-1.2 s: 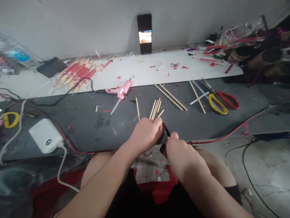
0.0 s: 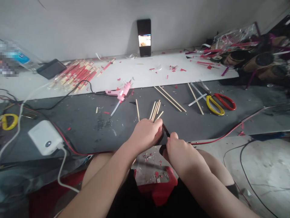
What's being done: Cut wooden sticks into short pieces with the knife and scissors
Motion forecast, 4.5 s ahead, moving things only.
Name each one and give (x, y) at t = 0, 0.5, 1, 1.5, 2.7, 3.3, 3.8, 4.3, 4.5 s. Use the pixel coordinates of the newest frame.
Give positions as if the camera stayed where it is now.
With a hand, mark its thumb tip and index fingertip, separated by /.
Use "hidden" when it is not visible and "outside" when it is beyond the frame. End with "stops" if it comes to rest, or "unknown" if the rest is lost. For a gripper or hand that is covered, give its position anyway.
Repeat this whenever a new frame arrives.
yellow and black utility knife: (168, 134) (168, 134) (166, 134) (166, 135) hidden (168, 140) (154, 138) (158, 139) (163, 143)
short wooden stick: hidden hidden hidden hidden hidden hidden (134, 120) (139, 124) (144, 126)
left hand: (160, 127)/(158, 131) (160, 128)/(158, 132) (159, 128)/(158, 131) (159, 129)/(157, 131) (159, 129)/(158, 130) (153, 127)/(153, 130) (137, 121)/(139, 129) (137, 122)/(143, 131) (141, 123)/(146, 132)

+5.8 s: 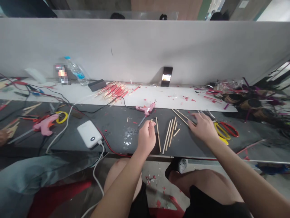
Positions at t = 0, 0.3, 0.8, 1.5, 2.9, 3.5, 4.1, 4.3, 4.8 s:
short wooden stick: (152, 121) (154, 119) (149, 120) (165, 137) (169, 141) (170, 141) (169, 143) (169, 144) (172, 146)
left hand: (153, 122)/(155, 126) (153, 121)/(156, 125) (148, 122)/(151, 126) (167, 140)/(164, 143) (168, 143)/(167, 146) (170, 141)/(167, 147) (167, 144)/(165, 149) (167, 145)/(164, 150) (169, 146)/(167, 151)
right hand: (189, 121)/(189, 116) (152, 119)/(154, 117) (153, 120)/(152, 120) (168, 137)/(169, 143) (171, 141)/(174, 148) (173, 142)/(171, 143) (171, 144)/(172, 148) (171, 145)/(176, 153) (173, 147)/(181, 156)

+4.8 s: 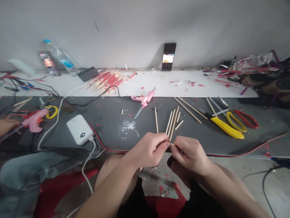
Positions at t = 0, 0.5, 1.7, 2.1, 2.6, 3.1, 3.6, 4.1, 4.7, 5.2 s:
yellow and black utility knife: (225, 127) (225, 127) (208, 149) (190, 158) (190, 158) (190, 159) (183, 151) (181, 150) stops
short wooden stick: (171, 144) (171, 145) (176, 138) (175, 141) (175, 141) (176, 142) (176, 141) hidden hidden hidden
left hand: (167, 144)/(165, 151) (168, 146)/(165, 152) (173, 140)/(172, 143) (173, 143)/(170, 149) (173, 143)/(170, 149) (173, 143)/(170, 150) (174, 143)/(172, 146) (173, 141)/(171, 144) stops
right hand: (173, 144)/(183, 156) (174, 145)/(183, 158) (205, 149)/(201, 142) (187, 159)/(184, 150) (187, 160)/(183, 151) (186, 159)/(183, 150) (185, 159)/(182, 142) (183, 159)/(180, 142) (183, 159)/(180, 142) (183, 156)/(179, 141)

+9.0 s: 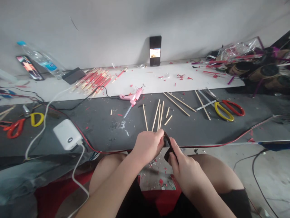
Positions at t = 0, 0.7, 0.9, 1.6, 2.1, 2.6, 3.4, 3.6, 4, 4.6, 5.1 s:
yellow and black utility knife: (170, 145) (170, 142) (169, 141) (168, 141) (167, 140) (167, 140) (170, 146) (171, 148) (169, 143) (166, 140) (166, 140)
right hand: (173, 154)/(171, 139) (173, 151)/(171, 137) (172, 150)/(169, 136) (171, 150)/(168, 135) (171, 149)/(168, 134) (169, 149)/(169, 135) (171, 153)/(170, 139) (172, 157)/(170, 142) (171, 151)/(170, 137) (169, 148)/(168, 133) (169, 150)/(168, 136)

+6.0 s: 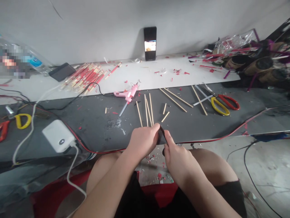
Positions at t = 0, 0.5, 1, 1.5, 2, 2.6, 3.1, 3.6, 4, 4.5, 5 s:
yellow and black utility knife: (164, 137) (162, 134) (159, 131) (161, 134) (165, 141) (165, 140) (162, 136) (163, 138) (163, 138) (161, 133) (192, 139)
left hand: (155, 132)/(155, 134) (153, 130)/(154, 132) (153, 126)/(152, 129) (154, 129)/(152, 132) (157, 134)/(153, 138) (156, 133)/(153, 136) (155, 133)/(154, 135) (156, 133)/(154, 135) (156, 133)/(154, 134) stops
right hand: (167, 148)/(166, 132) (165, 144)/(163, 128) (162, 138)/(161, 125) (163, 145)/(163, 130) (168, 153)/(167, 138) (167, 151)/(167, 136) (166, 149)/(165, 133) (166, 149)/(165, 134) (165, 149)/(164, 134) (164, 147)/(164, 132) (185, 137)/(191, 122)

